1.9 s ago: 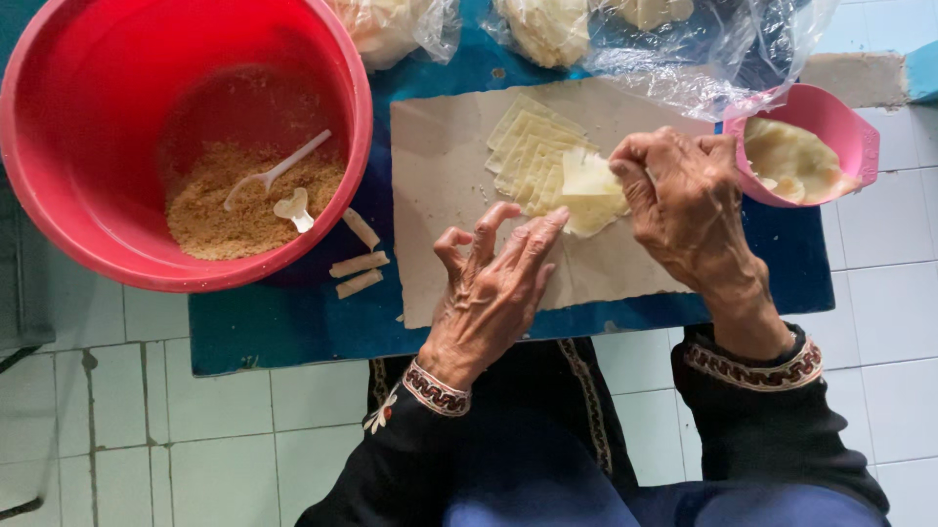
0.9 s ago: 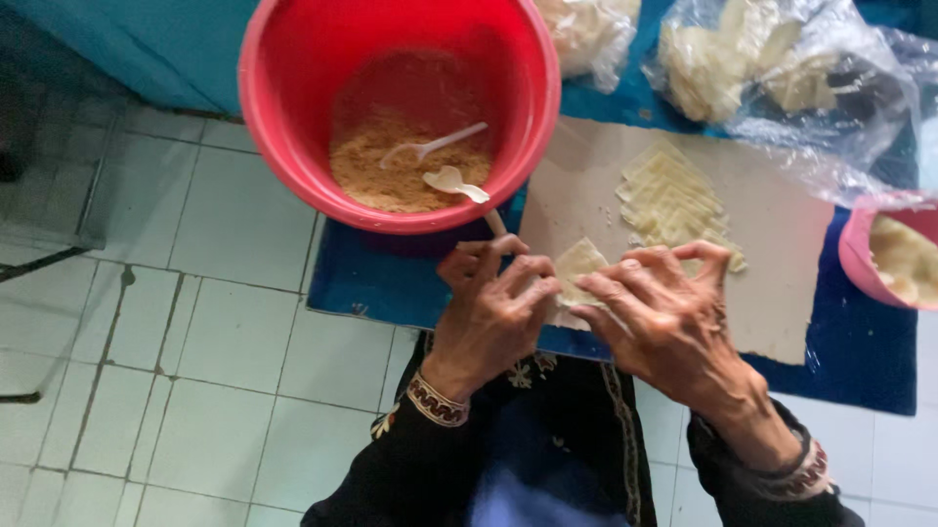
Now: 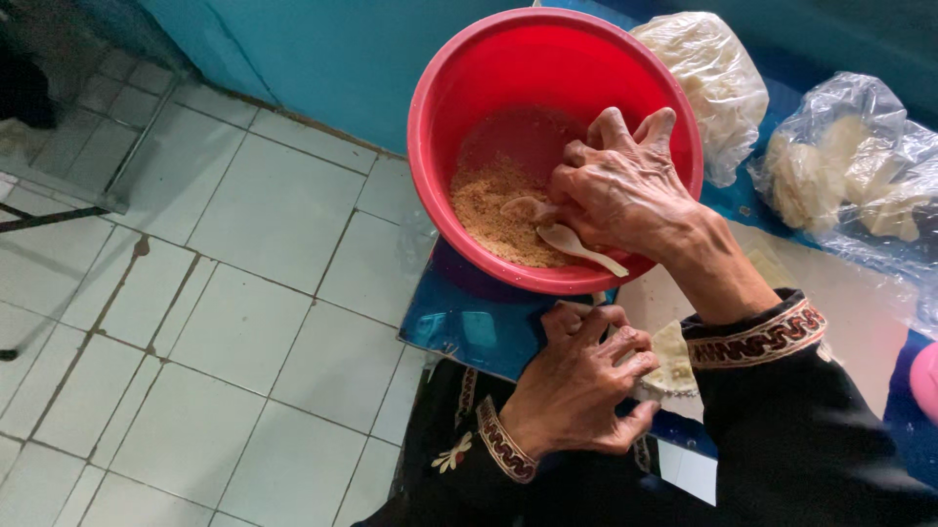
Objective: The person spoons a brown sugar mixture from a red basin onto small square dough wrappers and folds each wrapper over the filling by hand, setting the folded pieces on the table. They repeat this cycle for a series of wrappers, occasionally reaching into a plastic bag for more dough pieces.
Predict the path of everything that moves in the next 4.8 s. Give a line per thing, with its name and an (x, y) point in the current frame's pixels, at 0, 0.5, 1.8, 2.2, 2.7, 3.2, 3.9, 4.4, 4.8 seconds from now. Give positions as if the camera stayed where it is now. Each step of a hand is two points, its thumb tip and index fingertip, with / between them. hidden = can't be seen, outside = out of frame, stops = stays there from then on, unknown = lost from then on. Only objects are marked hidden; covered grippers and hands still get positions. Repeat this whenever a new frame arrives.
translucent plastic spoon: (535, 208) (531, 205) (700, 337) (668, 349) (690, 349) (535, 217) stops
square dough wrapper: (670, 360) (670, 360) (670, 360) (670, 360) (670, 360) (670, 360) (645, 348) stops
left hand: (648, 415)/(647, 363) (651, 410)/(646, 361) (606, 364)/(614, 326) (592, 356)/(601, 324) (601, 357)/(607, 333) (602, 358)/(596, 349) (605, 351)/(607, 342) (621, 351)/(625, 338) (617, 360)/(619, 358)
right hand: (549, 225)/(573, 201) (555, 221)/(571, 208) (737, 354)/(725, 343) (696, 365)/(692, 348) (714, 363)/(714, 349) (670, 279)/(673, 251) (658, 368)/(669, 360) (649, 371)/(656, 354) (635, 372)/(658, 354)

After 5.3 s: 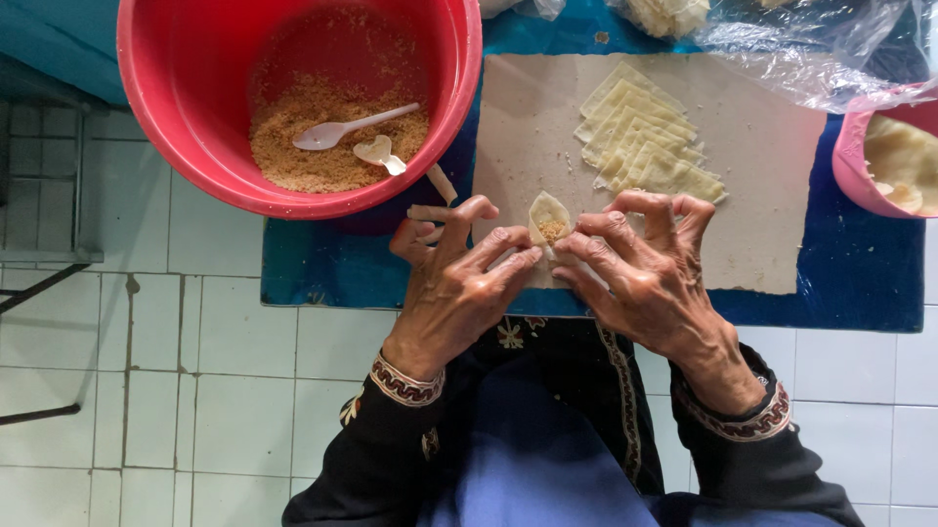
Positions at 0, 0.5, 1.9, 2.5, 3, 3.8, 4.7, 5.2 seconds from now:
square dough wrapper: (550, 228) (548, 224) (549, 214) (545, 211) (545, 213) (534, 181) (472, 193) (432, 200)
square dough wrapper: hidden hidden hidden hidden hidden hidden (698, 196) (655, 195)
left hand: (523, 269)/(534, 258) (523, 247)/(536, 232) (539, 232)/(538, 214) (532, 234)/(547, 199) (530, 228)/(531, 212) (484, 207)/(501, 162) (453, 285)/(452, 217) (589, 245)/(594, 198)
right hand: (556, 272)/(564, 245) (566, 256)/(561, 240) (556, 235)/(550, 221) (554, 224)/(556, 208) (553, 224)/(552, 216) (527, 212)/(552, 140) (523, 206)/(522, 190) (655, 213)/(668, 208)

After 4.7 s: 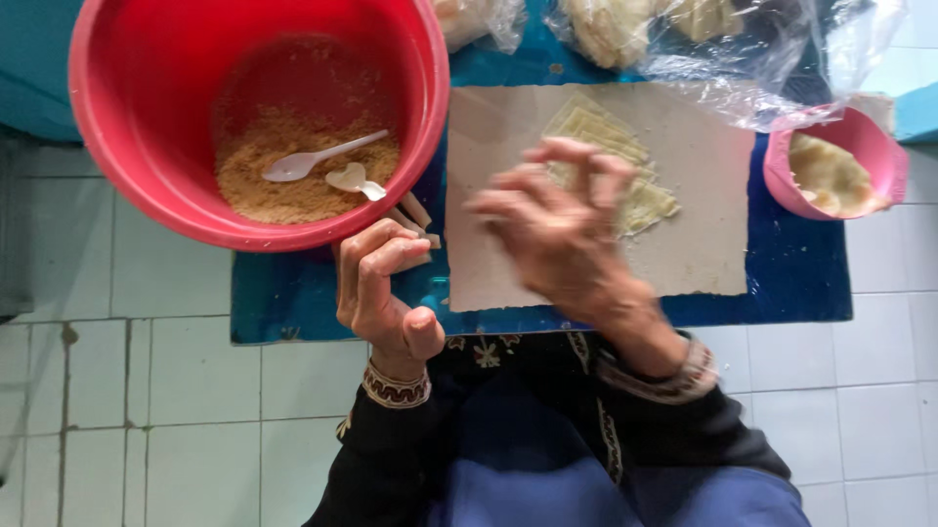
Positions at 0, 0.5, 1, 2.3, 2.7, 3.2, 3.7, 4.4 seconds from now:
white plastic soup spoon: (355, 181) (355, 181) (355, 181) (355, 181) (352, 182) (381, 177) (391, 146) (387, 135)
square dough wrapper: (437, 214) (401, 224) stops
square dough wrapper: (645, 208) (607, 209) (615, 195) (520, 280) stops
left hand: (422, 305)/(416, 239) (550, 259)/(551, 214) (563, 253)/(585, 193) (502, 290)/(490, 278) (514, 291)/(510, 262) (541, 310)/(527, 267) (547, 311)/(529, 263) (531, 306)/(520, 262)
right hand: (484, 225)/(483, 210) (608, 225)/(620, 220) (644, 183)/(650, 174) (556, 224)/(551, 209) (380, 178)/(397, 149) (391, 169)/(415, 141) (407, 118)/(434, 125) (405, 102)/(410, 102)

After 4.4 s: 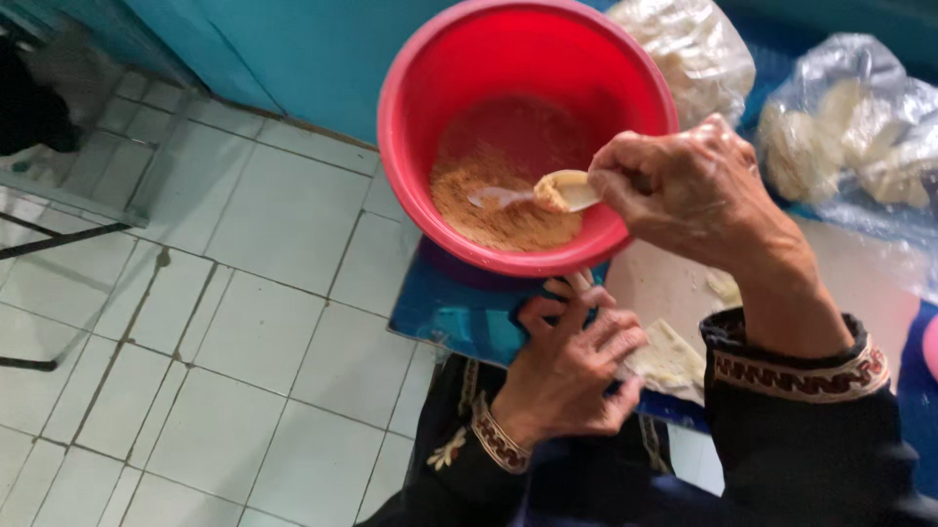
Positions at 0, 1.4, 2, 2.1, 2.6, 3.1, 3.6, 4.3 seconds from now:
white plastic soup spoon: (572, 190) (666, 344) (545, 192) (554, 220) stops
square dough wrapper: (670, 360) (670, 360) (670, 360) (670, 360) (649, 349) stops
left hand: (635, 385)/(639, 340) (597, 358)/(601, 330) (596, 350)/(592, 335) (594, 350)/(593, 335) (595, 349)/(595, 344) (599, 356)/(608, 341) (614, 351)/(625, 334) (601, 367)/(614, 361)
right hand: (600, 169)/(600, 169) (686, 348)/(691, 343) (574, 196)/(562, 166) (572, 235)/(576, 191) (665, 364)/(679, 355) (660, 366)/(675, 362) (647, 373)/(651, 350) (632, 384)/(638, 357)

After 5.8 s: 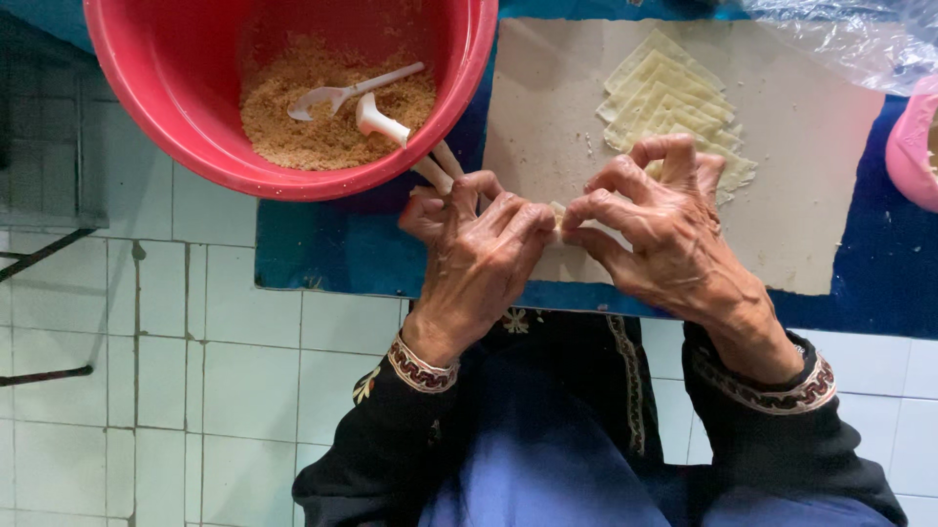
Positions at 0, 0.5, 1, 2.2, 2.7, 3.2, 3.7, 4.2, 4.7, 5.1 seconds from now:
square dough wrapper: (557, 220) (556, 219) (555, 215) (548, 208) (551, 178) (553, 164) (513, 155) (462, 157) (448, 158) (448, 158)
square dough wrapper: hidden hidden hidden hidden hidden hidden hidden (718, 170) (674, 167) (661, 161)
left hand: (550, 228)/(551, 218) (552, 244)/(553, 230) (540, 235)/(546, 217) (515, 233)/(542, 176) (458, 213)/(429, 196) (470, 215)/(428, 204) (456, 209)/(422, 208) (457, 205)/(430, 200) (517, 206)/(506, 186) (605, 201)/(643, 148)
right hand: (568, 242)/(569, 220) (578, 236)/(564, 219) (568, 243)/(569, 224) (565, 242)/(573, 204) (560, 191)/(566, 135) (584, 180)/(584, 150) (536, 166)/(537, 143) (510, 193)/(506, 162) (673, 181)/(692, 180) (666, 179)/(675, 168)

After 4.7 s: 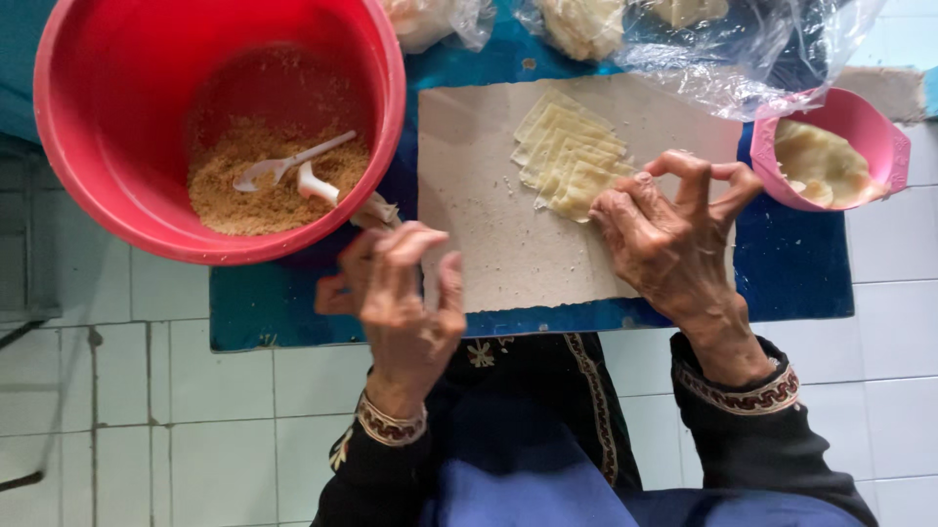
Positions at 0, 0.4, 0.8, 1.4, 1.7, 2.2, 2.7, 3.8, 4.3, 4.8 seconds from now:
white plastic soup spoon: (317, 186) (317, 186) (317, 186) (317, 186) (317, 186) (317, 186) (310, 118) (471, 158) (544, 244) (531, 257)
square dough wrapper: (589, 198) (575, 194) (597, 185) (547, 183) (504, 255) stops
left hand: (454, 248)/(439, 231) (536, 234)/(556, 185) (530, 236)/(558, 187) (489, 244)/(468, 185) (467, 282)/(476, 275) (492, 272)/(486, 264) (509, 276)/(504, 268) (500, 292)/(487, 260) (477, 276)/(472, 257) (481, 281)/(475, 264)
right hand: (595, 210)/(610, 207) (586, 209)/(592, 199) (622, 178)/(629, 176) (570, 195)/(566, 198) (509, 290)/(500, 278) (410, 164)/(401, 141) (360, 99)/(362, 90) (542, 128)/(540, 135) (589, 243)/(589, 231) (583, 265)/(569, 245)

